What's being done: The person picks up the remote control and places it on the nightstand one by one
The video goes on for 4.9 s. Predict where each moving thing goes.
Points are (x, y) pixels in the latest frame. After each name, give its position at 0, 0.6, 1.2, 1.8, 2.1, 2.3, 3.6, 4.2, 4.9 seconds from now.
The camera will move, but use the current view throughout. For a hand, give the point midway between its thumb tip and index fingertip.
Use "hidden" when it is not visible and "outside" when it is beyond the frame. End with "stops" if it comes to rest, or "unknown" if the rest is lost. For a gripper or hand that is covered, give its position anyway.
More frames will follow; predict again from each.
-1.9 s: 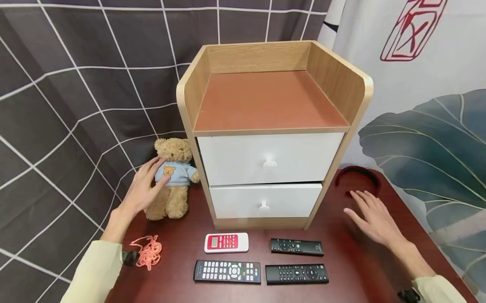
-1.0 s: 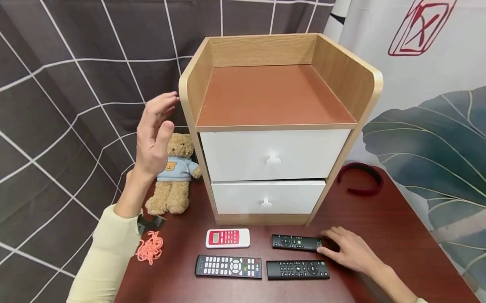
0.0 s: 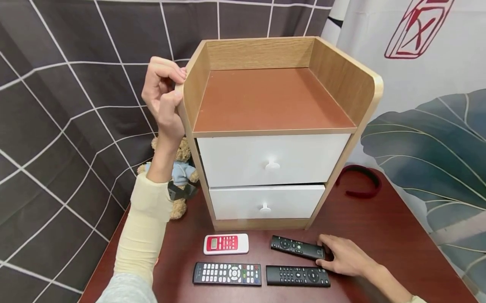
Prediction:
short black remote control: (298, 247) (292, 247) (305, 246) (365, 167) (374, 140) (368, 136) (327, 111) (322, 105) (324, 105)
right hand: (322, 258) (317, 264) (338, 263) (397, 194) (407, 165) unknown

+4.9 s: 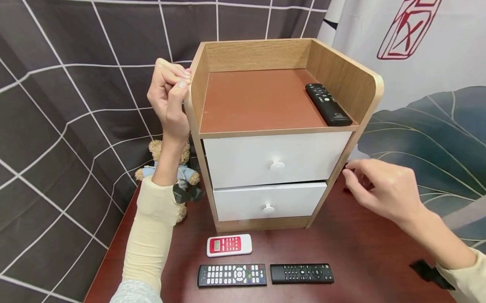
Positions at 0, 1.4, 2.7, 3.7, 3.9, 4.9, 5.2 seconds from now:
long black remote control: (301, 274) (302, 273) (290, 276) (333, 223) (348, 192) (305, 118) (304, 114)
right hand: (353, 174) (320, 279) (318, 290) (360, 236) (375, 206) (330, 137) (319, 128)

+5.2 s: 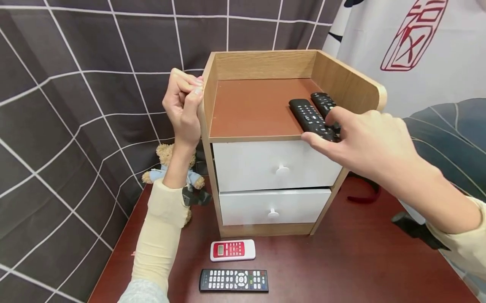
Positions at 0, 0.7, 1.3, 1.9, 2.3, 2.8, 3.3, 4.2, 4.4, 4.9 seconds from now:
long black remote control: (311, 120) (310, 118) (305, 112) stops
black remote with white buttons: (234, 280) (234, 280) (234, 280) (234, 280) (234, 280) (233, 278) (233, 280) (234, 279) (246, 266) (288, 188)
right hand: (325, 133) (329, 135) (321, 127) (289, 217) (274, 249) (260, 280) (260, 287) (272, 293) (283, 282) (332, 218)

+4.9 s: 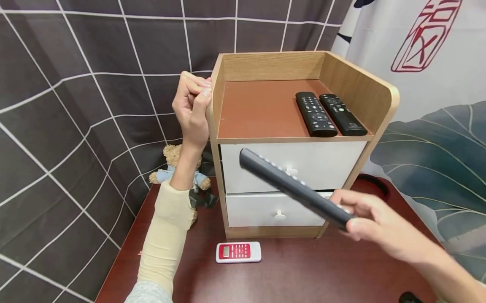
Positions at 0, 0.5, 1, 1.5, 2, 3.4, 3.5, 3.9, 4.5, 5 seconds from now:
black remote with white buttons: (298, 190) (297, 149) (293, 125) (288, 112) (294, 109) stops
red and white remote control: (238, 252) (238, 252) (238, 252) (238, 252) (238, 252) (237, 253) (236, 253) (234, 261) (236, 265) (255, 242)
right hand: (343, 222) (328, 184) (302, 149) (301, 131) (278, 175) (256, 258) (255, 260) (253, 271) (258, 278) (282, 252)

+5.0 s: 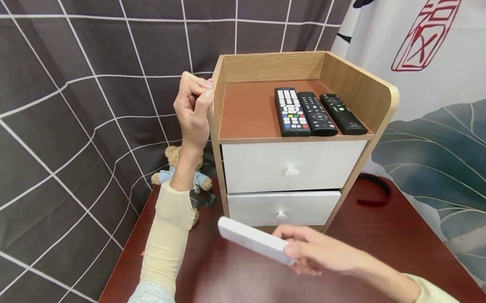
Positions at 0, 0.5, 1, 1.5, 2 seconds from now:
red and white remote control: (257, 241) (280, 127) (257, 129) (248, 120) (249, 118)
right hand: (283, 251) (310, 146) (263, 141) (247, 133) (260, 132)

